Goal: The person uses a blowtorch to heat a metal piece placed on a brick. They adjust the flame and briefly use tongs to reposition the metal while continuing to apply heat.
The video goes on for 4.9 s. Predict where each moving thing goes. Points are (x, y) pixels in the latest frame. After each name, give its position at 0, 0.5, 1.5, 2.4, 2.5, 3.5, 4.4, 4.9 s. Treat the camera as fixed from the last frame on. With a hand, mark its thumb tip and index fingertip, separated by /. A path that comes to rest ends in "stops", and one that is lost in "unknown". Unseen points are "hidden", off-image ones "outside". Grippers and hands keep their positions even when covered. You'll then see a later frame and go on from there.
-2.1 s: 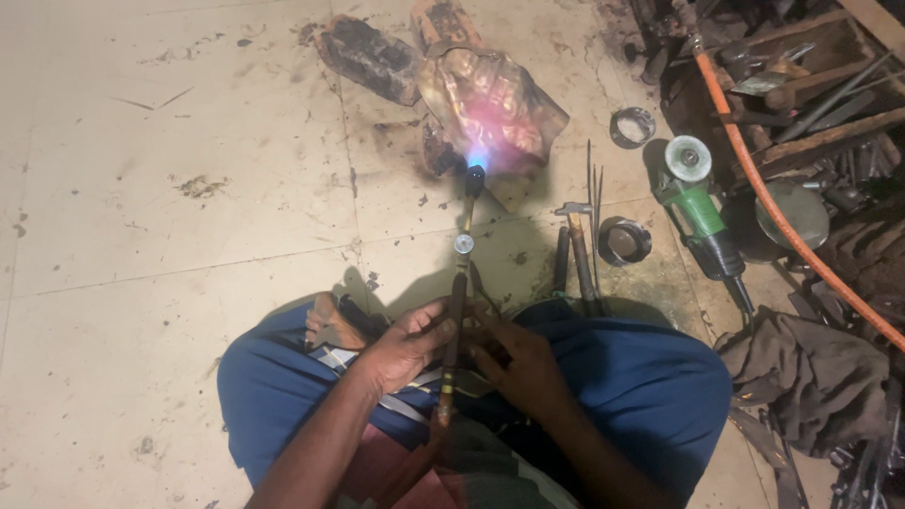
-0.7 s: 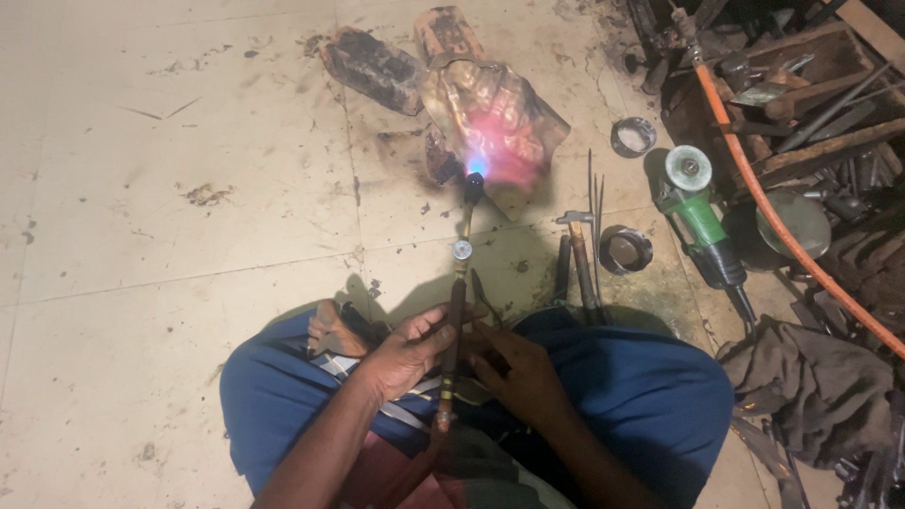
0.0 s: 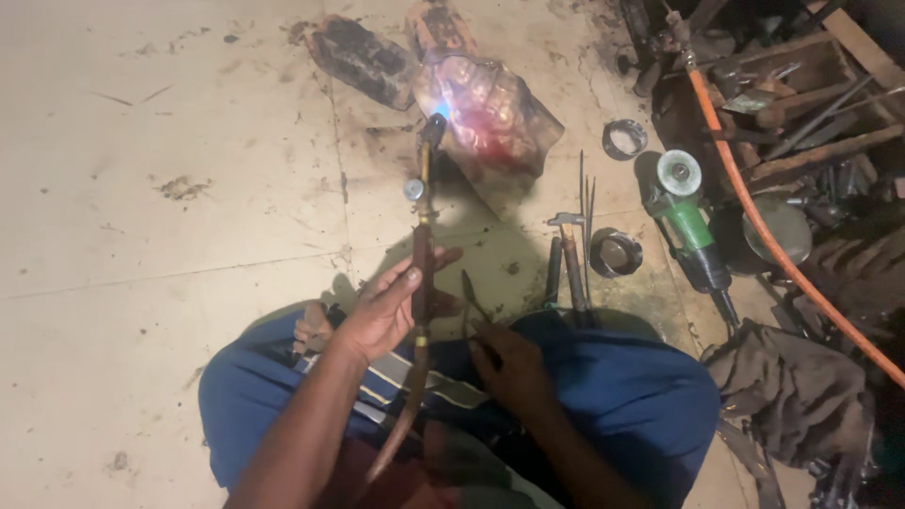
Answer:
left hand: (414, 270)/(440, 250) (418, 258)/(446, 239) (419, 258)/(452, 242) (416, 252)/(449, 231) (417, 253)/(450, 231) (415, 252)/(446, 230) (417, 253)/(450, 232) (420, 255)/(453, 234)

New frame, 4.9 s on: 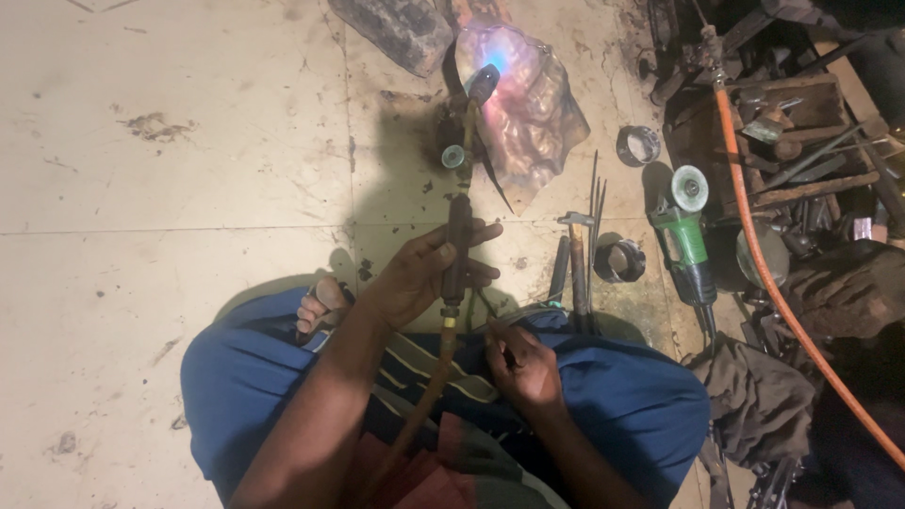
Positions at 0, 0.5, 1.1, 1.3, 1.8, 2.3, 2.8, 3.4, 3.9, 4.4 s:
brass blowtorch with dark handle: (462, 191) (463, 191) (464, 190) (465, 191) (465, 191) (463, 190) (454, 191) (464, 215) (467, 217) (480, 238)
left hand: (450, 245)/(481, 223) (451, 243)/(481, 222) (450, 245)/(484, 225) (451, 245)/(484, 225) (451, 246)/(483, 224) (451, 246)/(483, 224) (445, 248)/(473, 225) (457, 272)/(479, 253) (456, 278)/(478, 262) (470, 300)/(484, 290)
right hand: (492, 342)/(493, 321) (492, 343)/(491, 321) (491, 342)/(490, 321) (491, 339)/(490, 318) (490, 343)/(491, 327) (489, 341)/(489, 321) (491, 338)/(493, 322) (513, 286)/(523, 248) (448, 221)/(455, 169) (473, 221)/(486, 213)

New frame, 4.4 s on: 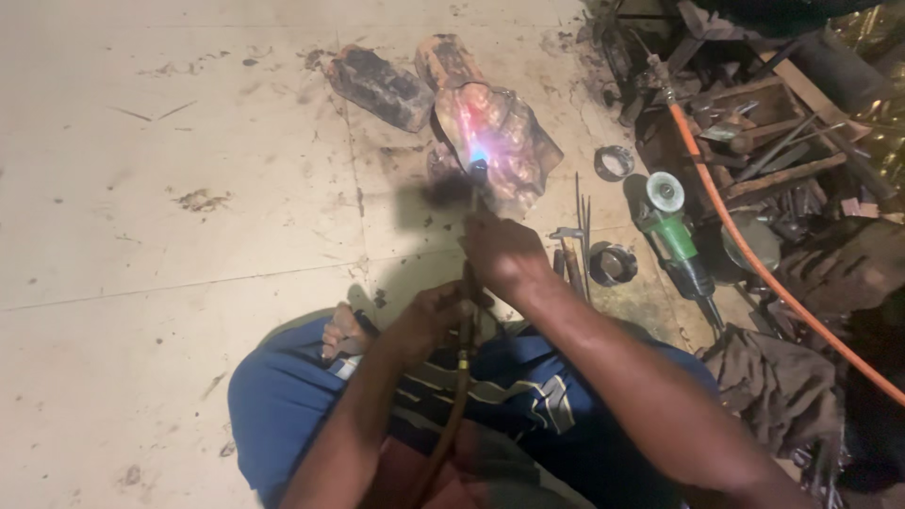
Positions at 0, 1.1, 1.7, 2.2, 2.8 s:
brass blowtorch with dark handle: (472, 254) (489, 259) (499, 266) stops
left hand: (473, 305)/(485, 299) (482, 310)/(495, 296) (490, 322)/(502, 307) (492, 321)/(503, 311) (488, 315)/(494, 316)
right hand: (464, 241)/(474, 235) (480, 249)/(497, 243) (480, 249)/(516, 221) (488, 258)/(510, 230) (496, 241)/(511, 255)

